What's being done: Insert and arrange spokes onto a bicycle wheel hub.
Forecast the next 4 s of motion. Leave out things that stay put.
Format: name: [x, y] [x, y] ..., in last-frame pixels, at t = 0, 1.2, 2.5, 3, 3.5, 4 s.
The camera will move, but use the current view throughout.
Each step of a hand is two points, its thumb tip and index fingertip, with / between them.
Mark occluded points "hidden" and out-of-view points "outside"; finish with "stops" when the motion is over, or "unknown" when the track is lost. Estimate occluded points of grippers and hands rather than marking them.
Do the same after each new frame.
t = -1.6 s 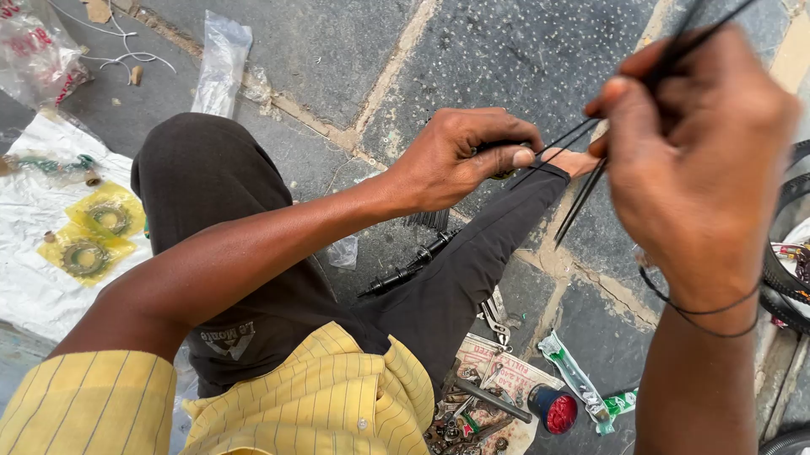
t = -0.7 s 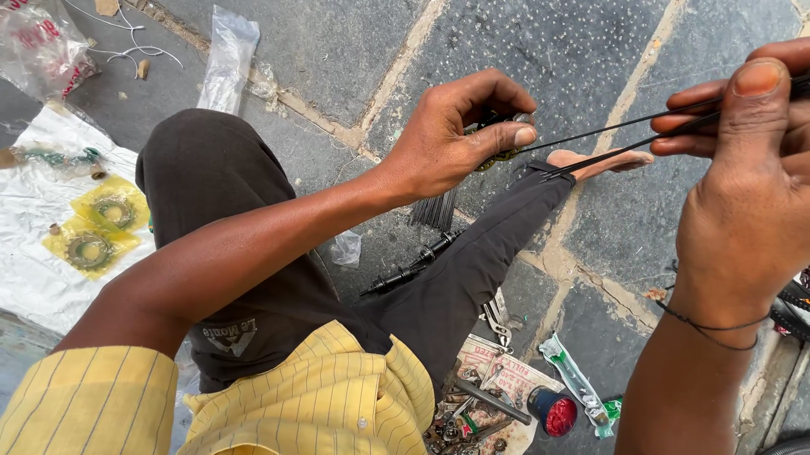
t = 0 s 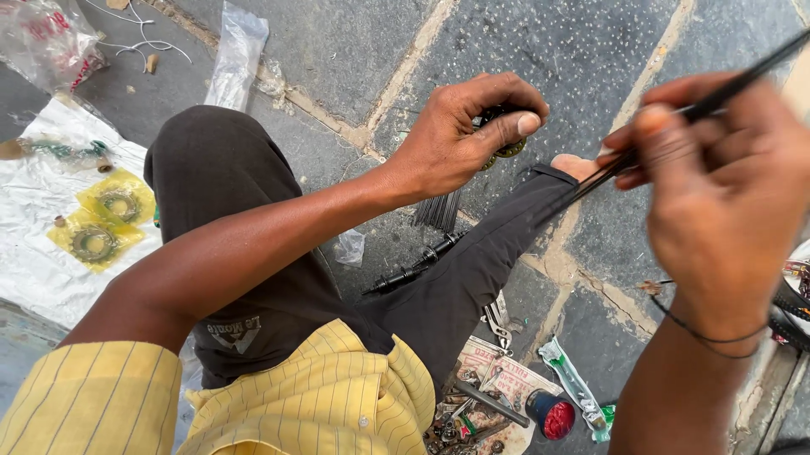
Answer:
black bicycle wheel hub: [499, 126] [487, 157] [499, 173] [499, 161] [497, 152] [497, 143]
bunch of black spokes: [683, 116] [511, 201] [658, 154] [675, 167] [693, 158] [644, 161]
left hand: [532, 125]/[539, 119] [519, 164]/[511, 157] [529, 174]/[537, 165] [529, 159]/[539, 147] [526, 149]/[538, 144] [537, 161]/[539, 133]
right hand: [650, 99]/[657, 96] [496, 196]/[489, 201] [668, 123]/[639, 133] [708, 163]/[706, 141] [716, 161]/[685, 156] [655, 117]/[641, 107]

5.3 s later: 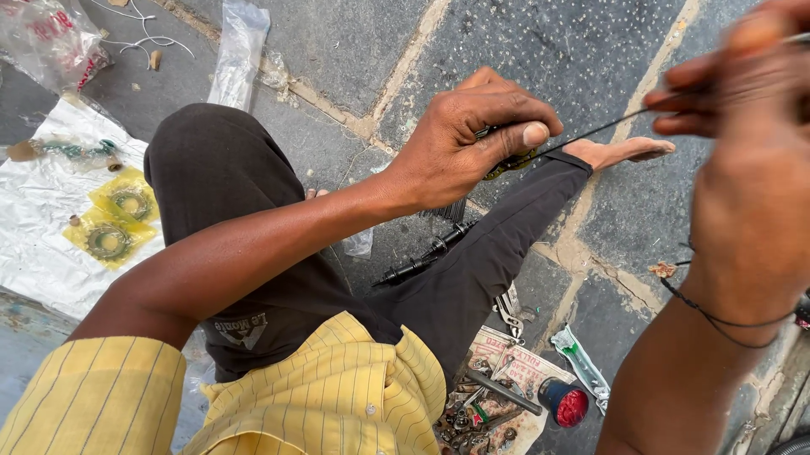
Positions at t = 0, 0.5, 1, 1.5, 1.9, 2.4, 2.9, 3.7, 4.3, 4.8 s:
black bicycle wheel hub: [506, 147] [480, 46] [494, 35] [479, 67] [489, 90] [489, 95] [486, 93] [484, 98] [497, 107] [500, 110]
bunch of black spokes: hidden hidden hidden [483, 166] [674, 82] [689, 78] [694, 96] [674, 69] [696, 107] [671, 138]
left hand: [538, 142]/[553, 134] [519, 45]/[514, 30] [528, 40]/[526, 25] [519, 55]/[521, 42] [527, 82]/[529, 77] [533, 90]/[534, 83] [529, 83]/[529, 79] [532, 98]/[536, 89] [538, 100]/[545, 95] [545, 107]/[549, 94]
right hand: [733, 59]/[699, 68] [474, 168]/[483, 171] [467, 166]/[475, 170] [475, 166]/[479, 172] [645, 74]/[657, 75] [737, 49]/[752, 34] [739, 65]/[755, 49] [687, 3]/[698, 2] [775, 99]/[713, 102] [650, 82]/[644, 86]

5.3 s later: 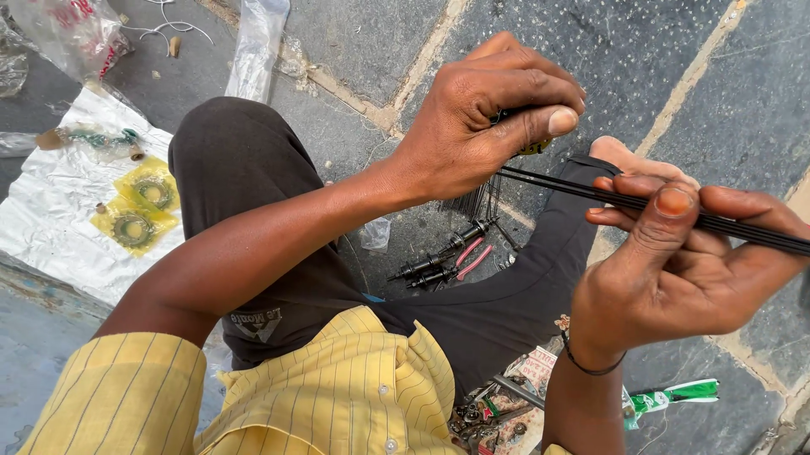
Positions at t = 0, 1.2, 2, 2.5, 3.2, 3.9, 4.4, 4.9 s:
black bicycle wheel hub: [521, 129] [534, 137] [537, 134] [536, 133] [531, 140] [534, 140] [540, 149] [539, 153]
bunch of black spokes: [664, 210] hidden [720, 227] [706, 213] [742, 214] [585, 149] hidden hidden
right hand: [682, 196]/[712, 202] [569, 195]/[577, 192] [651, 184]/[681, 167] [736, 194]/[765, 199] [778, 215]/[796, 188] [577, 176]/[602, 138] [533, 193]/[594, 126] [556, 190]/[548, 181]

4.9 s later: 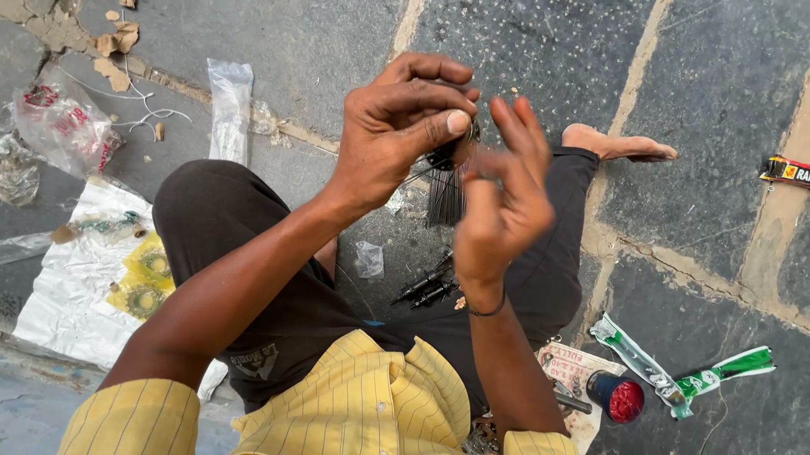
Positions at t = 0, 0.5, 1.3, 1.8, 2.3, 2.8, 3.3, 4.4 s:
black bicycle wheel hub: [448, 143] [452, 156] [446, 128] [403, 101] [398, 90] [393, 79] [398, 74] [400, 91]
bunch of black spokes: hidden hidden hidden hidden [472, 175] [490, 164] [612, 128] [535, 100]
left hand: [460, 124]/[466, 107] [465, 135]/[473, 120] [465, 133]/[466, 110] [434, 110]/[432, 96] [423, 86]/[424, 71] [432, 79]/[432, 74] [427, 52]/[440, 42] [432, 70]/[447, 56]
right hand: [477, 173]/[462, 165] [455, 140]/[466, 128] [483, 140]/[469, 127] [494, 173]/[494, 172] [467, 186]/[471, 174] [486, 168]/[490, 165] [634, 94]/[660, 86] [495, 102]/[499, 105]

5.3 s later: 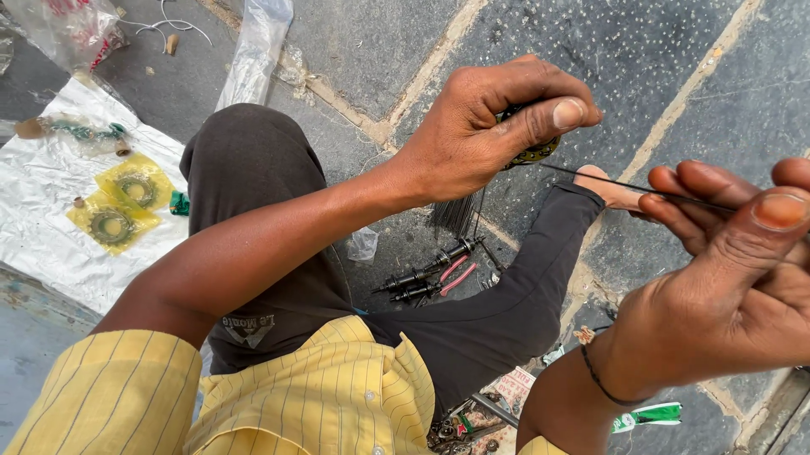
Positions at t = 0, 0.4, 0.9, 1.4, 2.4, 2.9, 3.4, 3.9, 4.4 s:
black bicycle wheel hub: [528, 136] [531, 142] [502, 85] [491, 74] [517, 131] [519, 143] [504, 129] [470, 95] [509, 149]
single black spoke: hidden hidden hidden hidden [686, 250] [663, 224] hidden hidden hidden
left hand: [568, 121]/[583, 122] [573, 134]/[585, 135] [553, 104]/[558, 83] [526, 78]/[536, 69] [561, 122]/[564, 119] [565, 142]/[570, 139] [549, 123]/[554, 120] [522, 102]/[521, 109] [555, 147]/[554, 148]
right hand: [735, 204]/[726, 170] [695, 161]/[695, 148] [433, 170]/[445, 165] [417, 177]/[426, 177] [737, 256]/[717, 235] [671, 206]/[667, 202] [583, 150]/[583, 142] [472, 188]/[480, 183] [670, 224]/[691, 221]

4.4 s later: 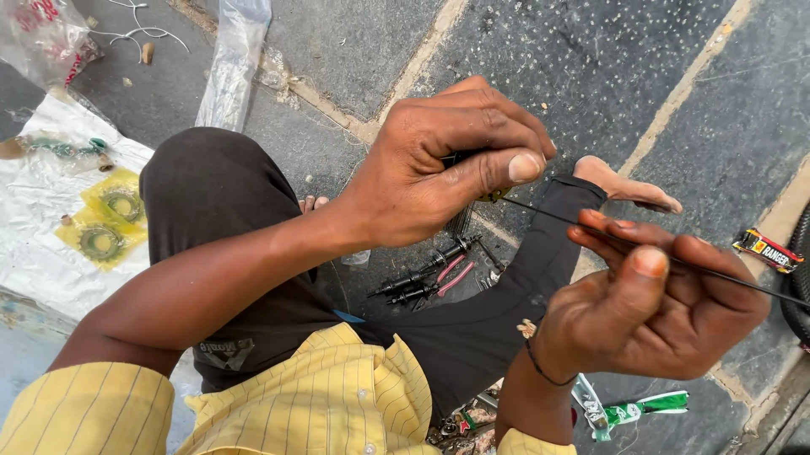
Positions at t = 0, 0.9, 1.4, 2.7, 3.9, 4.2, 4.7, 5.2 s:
black bicycle wheel hub: [478, 174] [486, 200] [489, 200] [491, 187] [497, 232] [455, 202] [454, 147] [444, 103]
single black spoke: [658, 253] [670, 282] [675, 298] hidden hidden hidden hidden hidden
left hand: [528, 173]/[531, 170] [539, 208]/[545, 199] [537, 205]/[551, 195] [545, 194]/[553, 183] [599, 114]/[575, 150] [431, 40]/[407, 107] [396, 39]/[382, 101] [307, 112]/[306, 147]
right hand: [670, 253]/[694, 248] [634, 256]/[660, 250] [625, 275]/[648, 267] [454, 200]/[536, 164] [705, 358]/[732, 328] [512, 279]/[550, 257] [434, 212]/[469, 203] [489, 210]/[495, 205]

